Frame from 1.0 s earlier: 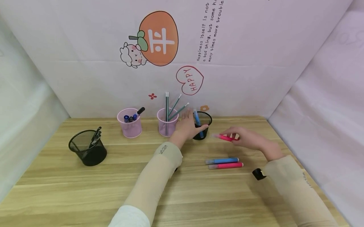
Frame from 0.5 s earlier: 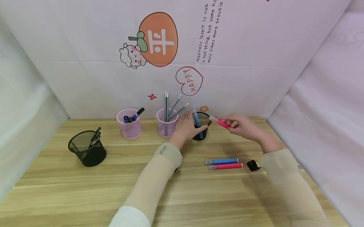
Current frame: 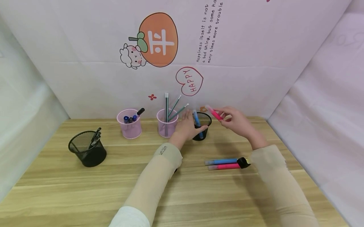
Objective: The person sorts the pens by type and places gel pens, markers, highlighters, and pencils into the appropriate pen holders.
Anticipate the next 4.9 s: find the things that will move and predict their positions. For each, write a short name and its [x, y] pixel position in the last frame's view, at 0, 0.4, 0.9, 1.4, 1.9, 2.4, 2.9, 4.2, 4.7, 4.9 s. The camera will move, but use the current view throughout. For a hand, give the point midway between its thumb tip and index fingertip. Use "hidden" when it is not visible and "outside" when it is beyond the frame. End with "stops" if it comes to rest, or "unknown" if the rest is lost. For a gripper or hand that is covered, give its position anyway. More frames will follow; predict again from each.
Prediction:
pink highlighter pen: [215, 114] [214, 112] [212, 108] [207, 108] [205, 111] [202, 118] [199, 123] stops
right hand: [221, 116] [217, 110] [215, 104] [211, 105] [209, 108] [208, 110] [209, 111] [219, 119] [224, 128] [225, 134]

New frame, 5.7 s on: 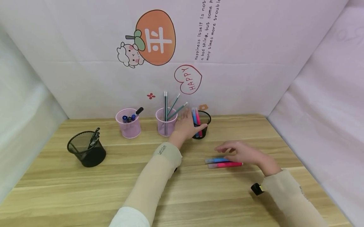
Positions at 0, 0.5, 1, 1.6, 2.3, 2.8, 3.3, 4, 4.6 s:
blue highlighter pen: [222, 160] [222, 160] [221, 160] [221, 156] [223, 145] [224, 126] [215, 112] [214, 106] [208, 110]
right hand: [224, 154] [223, 157] [221, 157] [222, 157] [226, 146] [228, 127] [219, 111] [218, 102] [213, 106]

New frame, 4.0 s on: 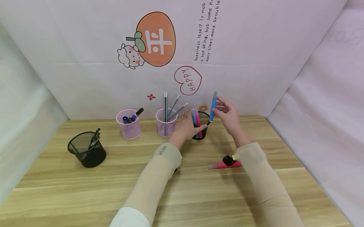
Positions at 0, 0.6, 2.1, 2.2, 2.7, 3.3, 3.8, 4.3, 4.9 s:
blue highlighter pen: [213, 107] [208, 111] [201, 122] stops
right hand: [218, 102] [213, 107] [213, 113] [213, 115] [215, 126] [222, 143] [224, 157] [225, 166] [227, 166]

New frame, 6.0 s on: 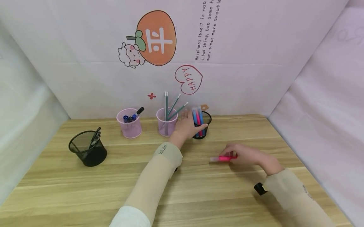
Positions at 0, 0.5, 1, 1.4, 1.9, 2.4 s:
pink highlighter pen: [225, 158] [226, 147] [223, 127] [220, 115] [216, 106] [209, 108]
right hand: [229, 160] [229, 148] [228, 128] [223, 117] [219, 104] [213, 105]

